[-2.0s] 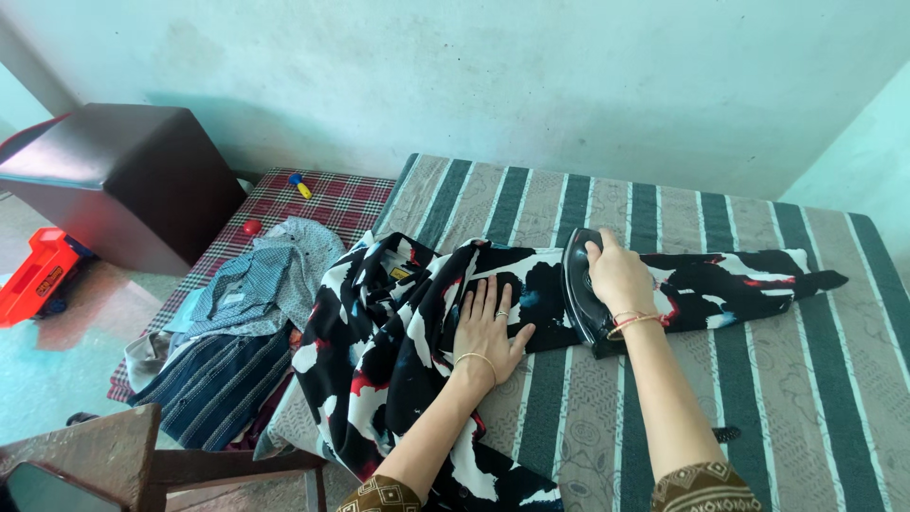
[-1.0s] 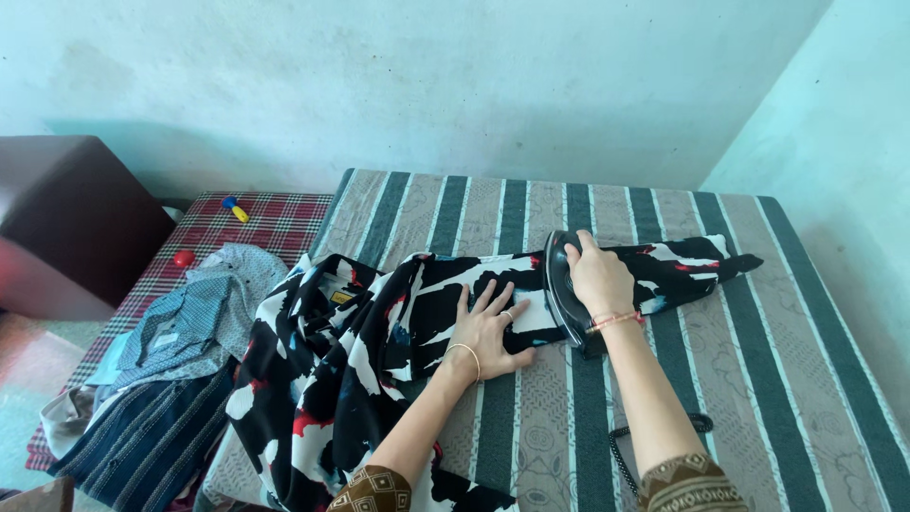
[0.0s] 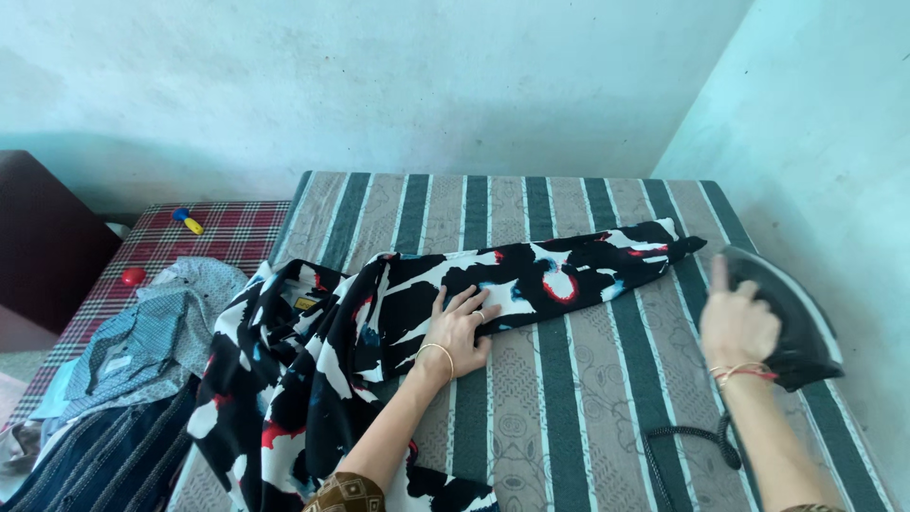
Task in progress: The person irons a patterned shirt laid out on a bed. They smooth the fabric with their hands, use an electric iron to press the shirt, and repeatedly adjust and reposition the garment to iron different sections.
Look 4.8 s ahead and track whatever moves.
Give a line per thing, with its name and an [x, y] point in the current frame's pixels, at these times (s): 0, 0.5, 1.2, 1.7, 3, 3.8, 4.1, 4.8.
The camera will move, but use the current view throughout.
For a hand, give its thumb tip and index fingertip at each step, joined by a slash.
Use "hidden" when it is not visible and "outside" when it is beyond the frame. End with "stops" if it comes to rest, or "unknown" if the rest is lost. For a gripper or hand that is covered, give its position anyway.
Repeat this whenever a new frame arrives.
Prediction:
black electric iron: [779, 321] [736, 327] [736, 327] [736, 327] [579, 300] [579, 320] [553, 273] [549, 334]
left hand: [479, 344]/[496, 311] [415, 349]/[449, 323] [498, 311]/[478, 274] [498, 322]/[462, 274] stops
right hand: [711, 292]/[723, 260] [641, 333]/[632, 289] [491, 314]/[487, 282] [563, 289]/[574, 259] [571, 252]/[592, 260] [576, 271]/[597, 279] [549, 225]/[565, 234] [545, 285]/[566, 290]

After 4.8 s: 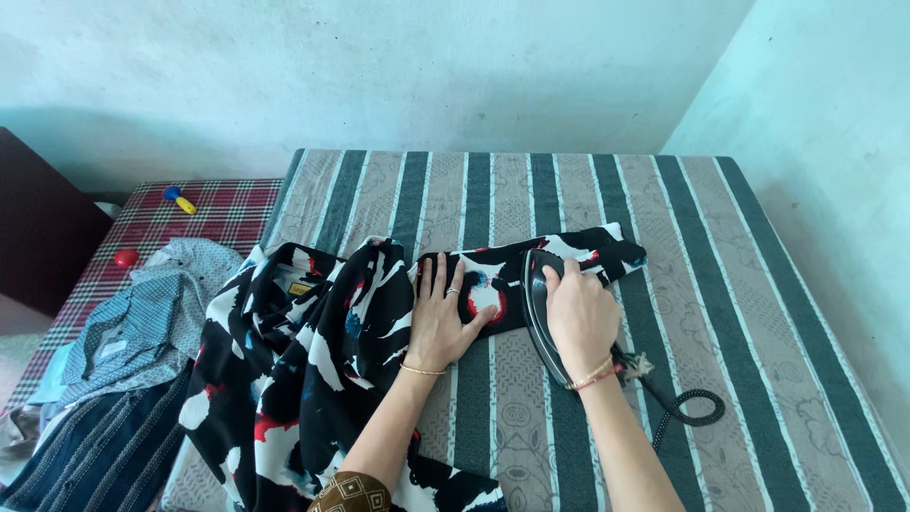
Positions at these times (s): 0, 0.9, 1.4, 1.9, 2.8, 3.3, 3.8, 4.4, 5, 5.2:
black electric iron: [552, 319] [521, 329] [487, 271] [482, 332] [443, 325] [468, 269] [535, 349] [708, 353] [764, 322] [764, 322]
left hand: [494, 309]/[458, 261] [478, 298]/[456, 262] [462, 287]/[443, 263] [410, 266]/[410, 247] [385, 269]/[391, 244] [402, 267]/[394, 245] [473, 296]/[443, 261] [495, 352]/[478, 291] [416, 267]/[415, 256] [360, 162]/[358, 155]
right hand: [548, 268]/[569, 273] [515, 283]/[536, 285] [483, 226]/[501, 231] [475, 292]/[498, 287] [435, 290]/[455, 281] [462, 230]/[483, 230] [526, 312]/[544, 298] [692, 308]/[708, 295] [565, 285]/[565, 251] [473, 290]/[473, 285]

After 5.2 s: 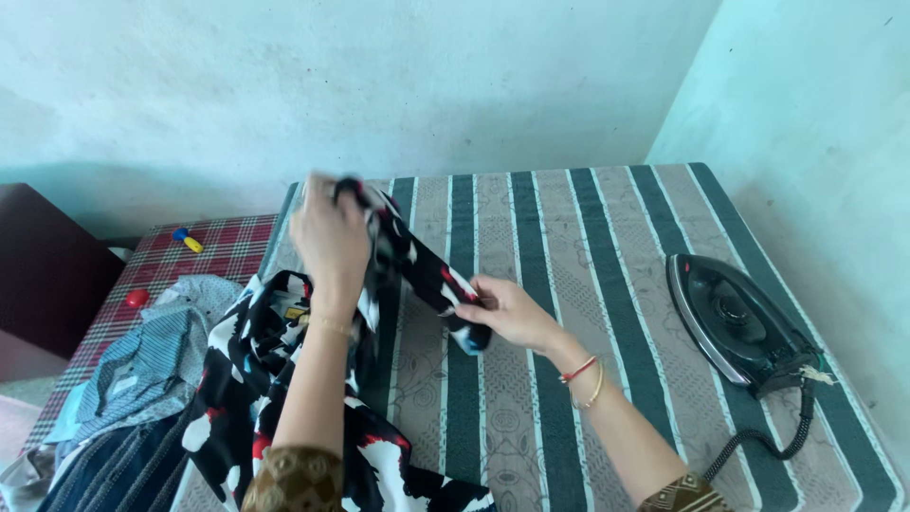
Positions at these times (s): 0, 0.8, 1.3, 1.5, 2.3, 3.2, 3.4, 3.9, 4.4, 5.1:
black electric iron: [735, 321] [735, 321] [639, 339] [550, 347] [531, 347] [463, 343] [455, 339] [442, 336] [505, 360] [434, 366]
black, white and red patterned shirt: [334, 363] [339, 371] [333, 374] [338, 375] [328, 381] [323, 386] [322, 387] [322, 388] [320, 395] [318, 396]
left hand: [344, 194]/[343, 189] [470, 329]/[418, 300] [477, 315]/[448, 291] [475, 312]/[442, 292] [406, 309]/[409, 304] [392, 327]/[382, 326] stops
right hand: [461, 309]/[461, 304] [696, 270]/[758, 260] [610, 322]/[652, 327] [524, 340]/[570, 335] [497, 339]/[546, 335] [437, 340]/[482, 318] [426, 331]/[472, 314] [413, 329]/[463, 313] [483, 353]/[530, 346] [415, 372]/[462, 343]

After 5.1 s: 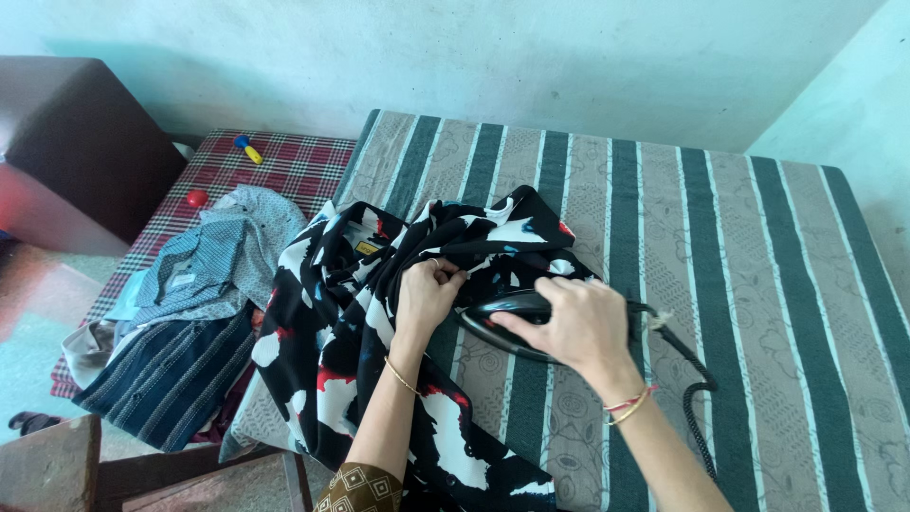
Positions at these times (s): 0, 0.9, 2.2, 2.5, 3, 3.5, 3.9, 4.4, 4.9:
black electric iron: [532, 324] [637, 342] [642, 334] [617, 323] [535, 295] [639, 343] [597, 336] [521, 328] [703, 343]
right hand: [495, 324]/[542, 305] [599, 318]/[648, 327] [605, 314]/[656, 320] [572, 304]/[618, 310] [487, 284]/[541, 282] [604, 327]/[654, 333] [559, 325]/[604, 323] [474, 328]/[528, 316] [664, 313]/[710, 335]

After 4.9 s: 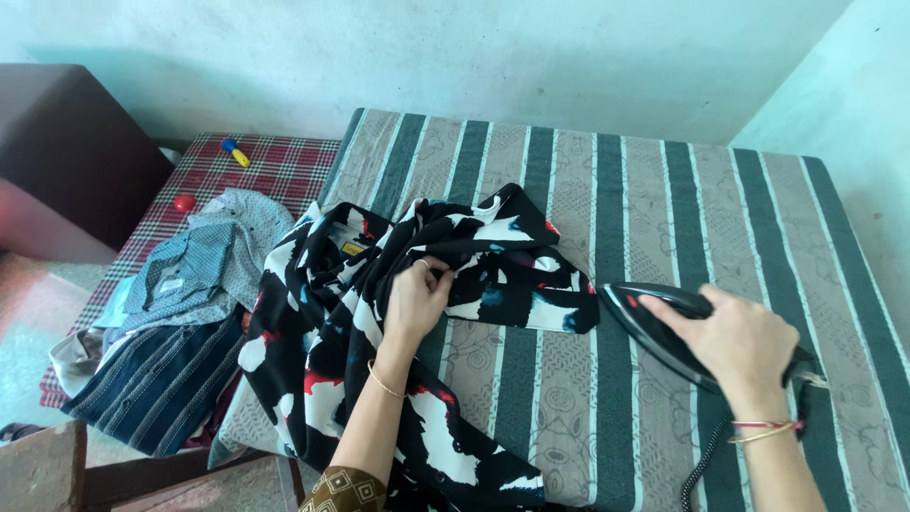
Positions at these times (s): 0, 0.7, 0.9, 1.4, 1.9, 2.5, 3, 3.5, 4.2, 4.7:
black electric iron: [685, 336] [851, 336] [814, 303] [820, 333] stops
black, white and red patterned shirt: [373, 327] [384, 317] [376, 316] [399, 317] [529, 345] [531, 358] [568, 379] [544, 390] [557, 357] [561, 379]
left hand: [449, 277]/[446, 270] [479, 280]/[487, 260] [474, 282]/[481, 263] [447, 287]/[443, 268] [511, 317]/[498, 288] [457, 277]/[404, 239] [551, 361]/[560, 311] [489, 264]/[448, 244] [515, 139]/[488, 141] [508, 348]/[473, 282]
right hand: [648, 308]/[693, 328] [763, 334]/[781, 323] [721, 307]/[734, 287] [535, 299]/[522, 302] [622, 316]/[637, 314] [593, 323]/[600, 304] [615, 286]/[633, 267] [758, 435]/[770, 410] [627, 275]/[632, 278] [635, 378]/[640, 381]

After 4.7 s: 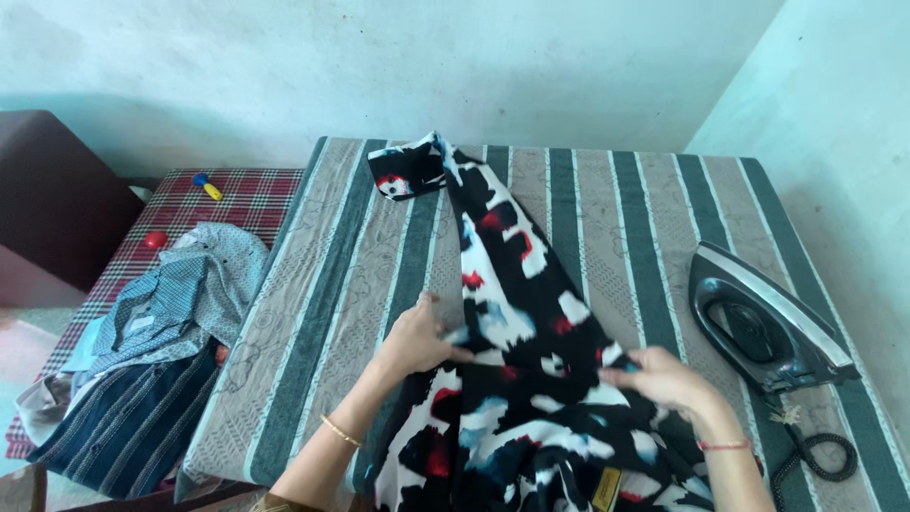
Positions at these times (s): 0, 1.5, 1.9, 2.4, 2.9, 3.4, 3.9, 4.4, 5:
black electric iron: [762, 321] [762, 321] [762, 321] [713, 325] [592, 334] [578, 342] [488, 314] [577, 344] [497, 309]
black, white and red patterned shirt: [526, 384] [530, 365] [539, 369] [525, 374] [530, 375] [518, 382] [505, 380] [520, 386] [508, 373]
left hand: [471, 358]/[434, 296] [545, 278]/[511, 242] [535, 305]/[498, 251] [500, 301]/[439, 262] [505, 270]/[490, 275] [474, 258]/[442, 230] [453, 240]/[434, 224] [476, 252]/[455, 245] [466, 232]/[460, 236]
right hand: [597, 377]/[604, 380] [515, 289]/[523, 245] [636, 302]/[660, 282] [694, 294]/[725, 332] [560, 318]/[622, 329] [548, 326]/[611, 338] [458, 301]/[518, 302] [556, 333]/[617, 346] [466, 301]/[523, 300]

